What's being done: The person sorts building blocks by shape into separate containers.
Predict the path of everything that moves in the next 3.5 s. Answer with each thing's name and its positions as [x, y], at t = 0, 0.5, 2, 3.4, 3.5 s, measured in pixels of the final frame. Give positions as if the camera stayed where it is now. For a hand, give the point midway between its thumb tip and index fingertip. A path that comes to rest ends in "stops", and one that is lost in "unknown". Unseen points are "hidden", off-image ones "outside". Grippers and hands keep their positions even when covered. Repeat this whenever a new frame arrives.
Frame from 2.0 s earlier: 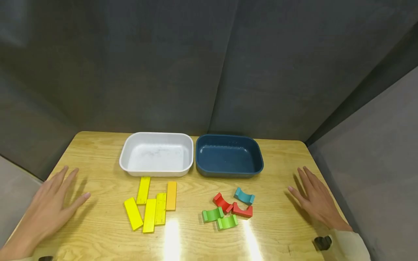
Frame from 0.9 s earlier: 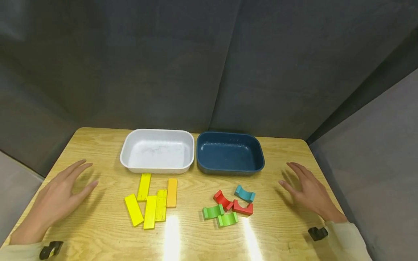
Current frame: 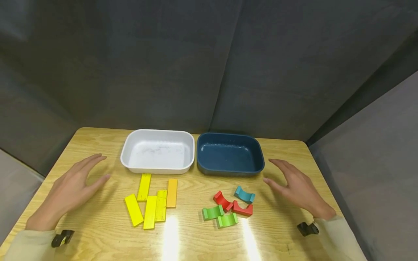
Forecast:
left hand: [117, 165] [124, 161] [141, 152] [145, 142] [144, 142]
right hand: [272, 169] [256, 170] [201, 180] [181, 187] [180, 188]

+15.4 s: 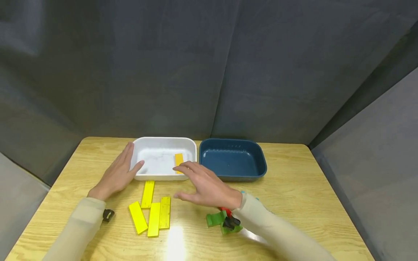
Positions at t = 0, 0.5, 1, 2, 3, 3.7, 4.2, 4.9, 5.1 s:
right hand: [181, 181] [175, 193] [171, 203] [169, 211] [169, 212] [169, 212] [170, 211] [172, 209] [172, 207]

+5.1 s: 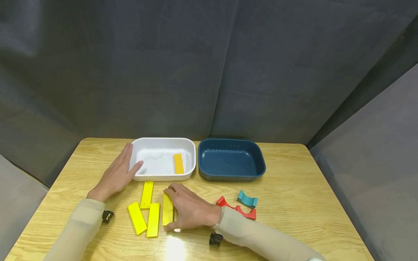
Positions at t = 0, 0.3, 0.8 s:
yellow rectangular block: [168, 210] [169, 207] [170, 197]
right hand: [171, 208] [173, 204] [175, 196]

